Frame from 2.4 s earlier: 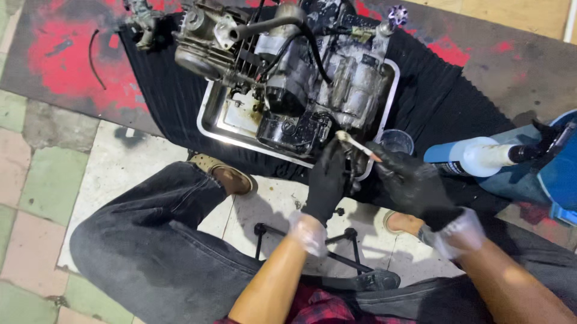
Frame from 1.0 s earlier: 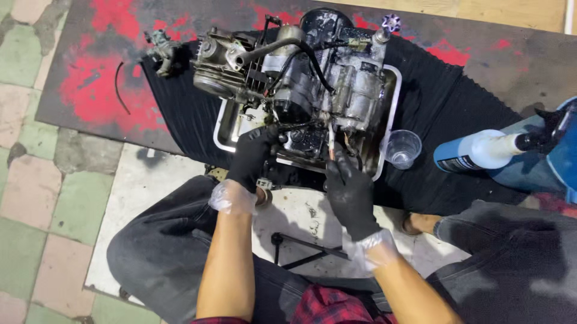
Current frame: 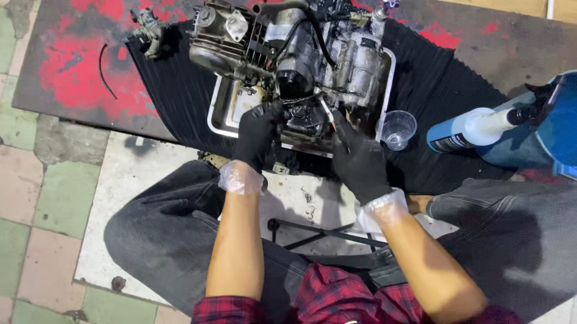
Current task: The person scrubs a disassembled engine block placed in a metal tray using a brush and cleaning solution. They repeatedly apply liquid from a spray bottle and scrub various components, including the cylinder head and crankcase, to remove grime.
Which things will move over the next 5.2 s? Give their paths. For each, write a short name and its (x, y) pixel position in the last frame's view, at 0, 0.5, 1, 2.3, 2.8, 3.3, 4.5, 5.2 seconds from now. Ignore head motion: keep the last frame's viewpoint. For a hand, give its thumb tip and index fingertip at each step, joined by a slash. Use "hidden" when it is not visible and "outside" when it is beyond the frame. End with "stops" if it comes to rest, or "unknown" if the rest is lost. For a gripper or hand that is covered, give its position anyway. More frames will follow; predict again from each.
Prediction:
white and orange toothbrush: (331, 119) (343, 136) (336, 122) (329, 143) (331, 137) (329, 135) (327, 129) (329, 141)
black engine cable: (299, 100) (302, 102) (299, 96) (292, 99) (285, 97) (294, 102) (280, 85) (291, 95)
left hand: (278, 103)/(283, 122) (281, 102)/(285, 118) (278, 99)/(283, 115) (278, 96)/(282, 115) (278, 98)/(280, 108) (298, 109)/(291, 108) (286, 94)/(277, 97) (291, 102)/(277, 95)
right hand: (338, 144)/(339, 117) (343, 156)/(349, 127) (334, 156)/(338, 138) (326, 156)/(323, 147) (330, 154)/(319, 148) (327, 157)/(328, 146) (318, 150)/(317, 151) (332, 156)/(320, 153)

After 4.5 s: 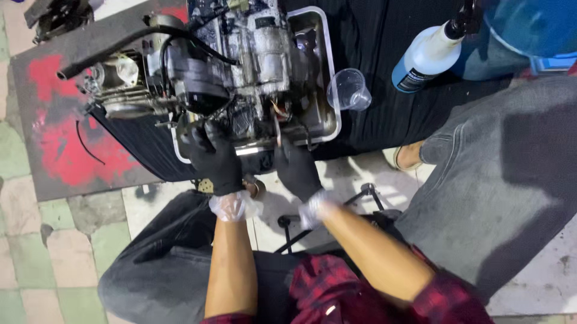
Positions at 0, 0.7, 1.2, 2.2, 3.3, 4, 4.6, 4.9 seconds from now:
white and orange toothbrush: (278, 133) (286, 143) (299, 155) (282, 155) (278, 155) (277, 152) (282, 152) (282, 152)
spray bottle of blue cleaner: (427, 56) (427, 56) (427, 56) (398, 107) (346, 171) (368, 162) (381, 157) (386, 150)
black engine cable: (219, 112) (225, 120) (262, 140) stops
left hand: (212, 125)/(210, 129) (210, 134)/(198, 131) (302, 169)/(306, 182) (282, 165)/(288, 177) (281, 163)/(283, 177) (279, 162)/(281, 176) (283, 163)/(285, 176) (285, 162)/(286, 174)
right hand: (276, 158)/(278, 158) (292, 158)/(285, 158) (306, 157)/(297, 161) (372, 103)/(373, 73) (306, 159)/(298, 139) (326, 146)/(321, 128) (346, 143)/(335, 122) (351, 130)/(348, 115)

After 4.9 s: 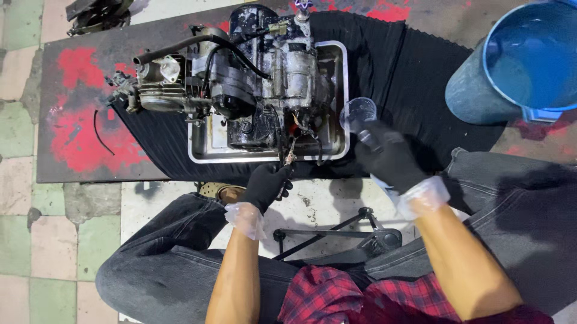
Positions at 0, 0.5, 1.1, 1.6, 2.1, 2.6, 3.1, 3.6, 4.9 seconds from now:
white and orange toothbrush: (289, 157) (293, 157) (296, 158) (317, 180) (324, 126) (334, 120) (327, 129) (335, 132) (326, 111)
spray bottle of blue cleaner: (388, 167) (419, 117) (413, 110) stops
left hand: (291, 166)/(290, 178) (292, 167)/(291, 181) (295, 168)/(294, 182) (315, 200)/(321, 208) (294, 128)/(273, 122) (290, 120)/(274, 130) (287, 114)/(273, 124) (287, 115)/(272, 123) (287, 120)/(273, 120)
right hand: (358, 145)/(357, 130) (421, 82)/(463, 63) (409, 94)/(448, 78) (329, 200)/(321, 194) (332, 141)/(332, 128) (345, 129)/(335, 114) (344, 141)/(335, 123) (344, 144)/(339, 124) (363, 107)/(357, 101)

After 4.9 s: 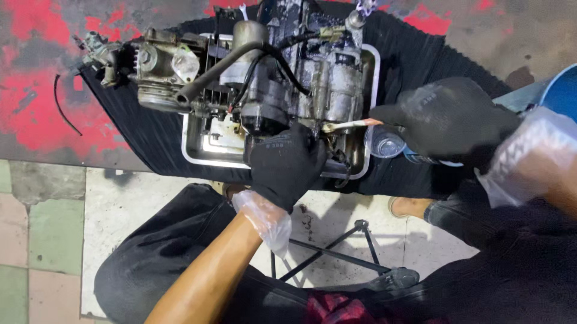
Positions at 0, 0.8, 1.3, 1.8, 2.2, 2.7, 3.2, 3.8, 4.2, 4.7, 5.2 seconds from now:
white and orange toothbrush: (356, 124) (342, 164) (342, 162) (364, 140) (351, 127) (355, 113) (358, 150) (350, 161) (357, 144) (345, 149) (344, 145)
left hand: (326, 140)/(308, 136) (325, 144)/(305, 146) (324, 144)/(305, 152) (325, 145)/(304, 140) (324, 141)/(306, 139) (324, 142)/(306, 142) (323, 142)/(306, 142) (323, 141)/(306, 139) stops
right hand: (402, 131)/(392, 119) (338, 184)/(343, 161) (342, 189)/(345, 164) (393, 158)/(387, 144) (394, 127)/(383, 121) (389, 99)/(379, 96) (371, 173)/(367, 150) (353, 188)/(355, 167) (351, 178)/(361, 151) (341, 178)/(348, 154) (334, 171)/(336, 153)

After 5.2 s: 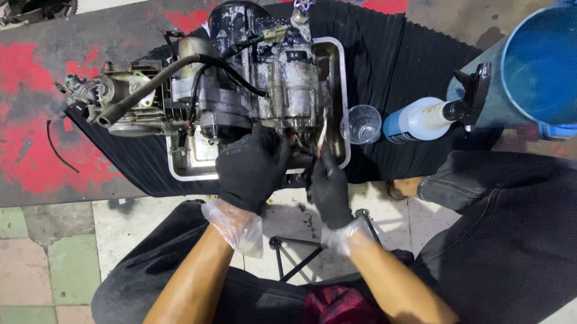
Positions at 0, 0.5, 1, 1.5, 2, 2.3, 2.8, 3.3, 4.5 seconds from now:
white and orange toothbrush: (322, 140) (328, 126) (322, 127) (324, 140) (329, 161) (326, 135) (325, 132) (309, 145) (277, 110)
left hand: (289, 136)/(270, 137) (294, 219)/(279, 221) (343, 221)/(328, 202) (314, 147)/(298, 121) (309, 137)/(297, 100) (309, 137)/(297, 104) (305, 137)/(293, 104) (306, 132)/(286, 94) (253, 130)/(235, 111)
right hand: (316, 167)/(316, 149) (324, 151)/(321, 133) (318, 147)/(317, 129) (320, 169)/(317, 153) (330, 189)/(338, 159) (328, 158)/(321, 146) (321, 154)/(322, 133) (315, 174)/(315, 144) (292, 153)/(283, 106)

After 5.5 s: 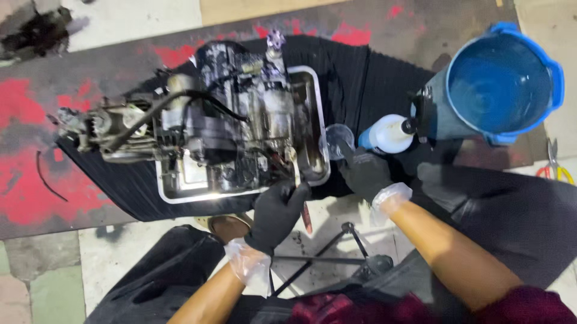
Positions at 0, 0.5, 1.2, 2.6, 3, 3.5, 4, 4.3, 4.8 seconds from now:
white and orange toothbrush: (299, 187) (302, 195) (310, 191) (317, 214) (321, 214) (328, 213) (328, 218) (326, 218) (325, 211)
clear plastic cup: (337, 142) (451, 55) hidden (261, 123) (315, 117) (317, 128) (289, 143) (299, 132) (542, 54)
left hand: (306, 185)/(301, 195) (310, 197)/(305, 203) (318, 192)/(311, 200) (320, 225)/(319, 233) (323, 225)/(320, 228) (329, 224)/(319, 228) (326, 229)/(318, 232) (324, 228)/(319, 232) (327, 223)/(317, 229)
right hand: (343, 166)/(346, 144) (456, 108)/(469, 89) (482, 100)/(480, 95) (278, 145)/(286, 123) (344, 154)/(337, 128) (337, 163)/(339, 134) (305, 168)/(320, 142) (308, 159)/(317, 133) (541, 74)/(545, 74)

